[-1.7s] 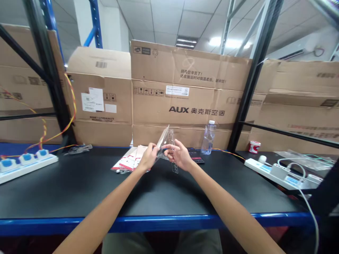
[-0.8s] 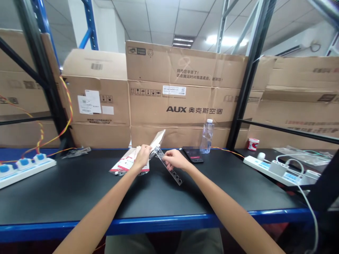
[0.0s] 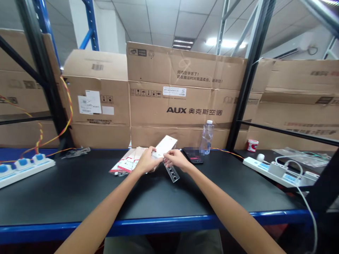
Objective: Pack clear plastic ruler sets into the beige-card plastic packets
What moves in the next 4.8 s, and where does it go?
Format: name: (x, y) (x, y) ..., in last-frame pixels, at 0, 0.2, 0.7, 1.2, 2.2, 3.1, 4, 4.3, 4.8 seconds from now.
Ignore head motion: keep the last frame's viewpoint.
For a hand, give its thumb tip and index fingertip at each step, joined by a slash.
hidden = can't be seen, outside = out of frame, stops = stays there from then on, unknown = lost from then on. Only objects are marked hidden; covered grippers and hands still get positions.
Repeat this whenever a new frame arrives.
beige-card plastic packet (first): (163, 148) (157, 147) (152, 145) (155, 146) (159, 151) (159, 148) (162, 154) (163, 155) (157, 147)
clear plastic stencil ruler (first): (169, 167) (165, 165) (157, 162) (158, 158) hidden hidden hidden hidden hidden
left hand: (161, 158)/(157, 152) (158, 154)/(151, 150) (154, 150)/(147, 148) (157, 152)/(150, 151) (158, 152)/(153, 156) (159, 147)/(157, 153) (166, 162)/(163, 158) (166, 164)/(166, 161) (159, 155)/(155, 150)
right hand: (162, 156)/(165, 158) (160, 160)/(159, 153) (162, 171)/(155, 150) (158, 168)/(157, 149) (157, 159)/(158, 160) (162, 156)/(162, 149) (166, 149)/(168, 150) (166, 151)/(169, 152) (160, 160)/(160, 157)

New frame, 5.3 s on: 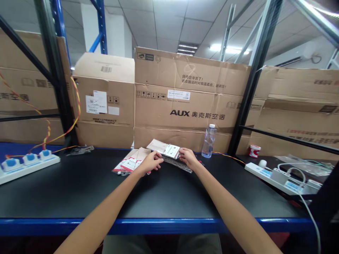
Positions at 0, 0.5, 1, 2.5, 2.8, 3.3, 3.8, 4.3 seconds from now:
beige-card plastic packet (second): (141, 158) (141, 158) (141, 158) (141, 158) (145, 161) (145, 164) (152, 171) (152, 171)
clear plastic stencil ruler (second): (176, 164) (176, 164) (176, 164) (171, 172) stops
left hand: (163, 160)/(161, 158) (164, 168)/(163, 165) (169, 168)/(170, 163) (155, 160)/(155, 160) (148, 161)/(145, 157) (149, 162)/(152, 154) (153, 162)/(156, 155) (156, 162)/(155, 162)
right hand: (179, 151)/(179, 151) (182, 150)/(185, 145) (174, 159)/(171, 155) (166, 170)/(166, 170) (166, 174)/(164, 168) (167, 173)/(165, 170) stops

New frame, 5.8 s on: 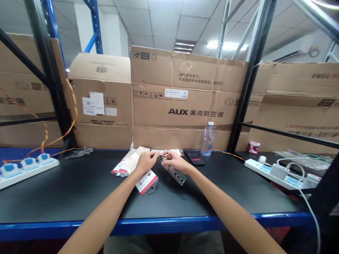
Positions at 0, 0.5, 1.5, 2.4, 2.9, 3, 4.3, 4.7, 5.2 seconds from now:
beige-card plastic packet (second): (146, 178) (147, 178) (148, 175) (149, 175) (150, 175) (150, 175) (166, 178) (164, 174) (162, 158)
clear plastic stencil ruler (second): (172, 170) (172, 169) (172, 169) (173, 168) (173, 168) (172, 169) (178, 182) hidden hidden
left hand: (159, 152)/(152, 161) (158, 152)/(153, 161) (152, 173)/(149, 169) (151, 171)/(152, 167) (154, 174)/(153, 167) (155, 174)/(152, 166) (169, 174)/(166, 169) (164, 167)/(163, 166) (160, 152)/(154, 143)
right hand: (163, 165)/(162, 157) (163, 166)/(161, 160) (164, 165)/(163, 162) (169, 166)/(166, 163) (166, 165)/(164, 162) (166, 166)/(164, 162) (166, 160)/(167, 156) (163, 159)/(163, 164) (166, 153)/(165, 156)

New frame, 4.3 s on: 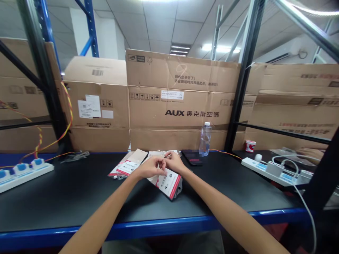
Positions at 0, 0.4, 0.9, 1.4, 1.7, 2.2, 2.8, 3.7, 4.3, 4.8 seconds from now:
beige-card plastic packet (second): (164, 179) (162, 175) (160, 159) (151, 165) (150, 164) (152, 167) (151, 179) (147, 183) (150, 174) (159, 162)
left hand: (167, 175)/(163, 170) (162, 168)/(161, 167) (157, 153)/(151, 145) (154, 150)/(152, 152) (153, 150)/(152, 152) (156, 151)/(154, 153) (159, 155)/(157, 154) (161, 154)/(159, 155) (155, 146)/(151, 148) (162, 159)/(160, 150)
right hand: (164, 161)/(165, 157) (161, 160)/(161, 165) (163, 154)/(163, 157) (160, 154)/(160, 158) (159, 159)/(159, 161) (163, 159)/(162, 161) (162, 168)/(161, 170) (153, 167)/(163, 172) (153, 171)/(157, 168) (165, 155)/(166, 151)

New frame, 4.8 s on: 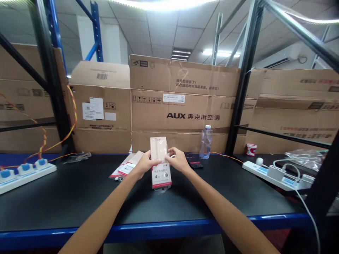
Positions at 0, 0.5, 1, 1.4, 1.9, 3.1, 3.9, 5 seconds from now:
beige-card plastic packet (second): (160, 164) (158, 160) (156, 156) (152, 153) (154, 158) (157, 150) (163, 154) (161, 156)
left hand: (163, 161)/(161, 152) (161, 157)/(160, 151) (162, 158)/(160, 152) (157, 153)/(156, 149) (159, 159)/(160, 152) (146, 150)/(143, 149) (152, 158)/(151, 158) (140, 162)/(140, 157)
right hand: (166, 158)/(167, 153) (169, 148)/(166, 153) (164, 155)/(163, 158) (164, 161)/(162, 157) (166, 151)/(162, 155) (175, 150)/(176, 148) (177, 158)/(177, 155) (172, 164)/(172, 163)

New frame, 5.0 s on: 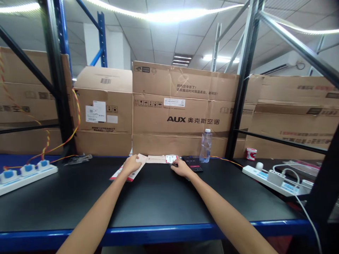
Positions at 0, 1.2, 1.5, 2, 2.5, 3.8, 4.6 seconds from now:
beige-card plastic packet (second): (162, 159) (170, 160) stops
beige-card plastic packet (third): (134, 168) (139, 175) (142, 176) (142, 181) (150, 172) (155, 163) (151, 161)
left hand: (141, 165)/(141, 160) (142, 158)/(143, 154) (151, 158)/(149, 155) (151, 164)/(154, 160) (153, 155)/(147, 152) (163, 170)/(158, 156) (154, 160)/(153, 158)
right hand: (172, 167)/(172, 166) (159, 170)/(158, 169) (157, 172)/(156, 164) (159, 173)/(157, 162) (157, 164)/(158, 165) (163, 160)/(167, 159) (177, 172)/(174, 168)

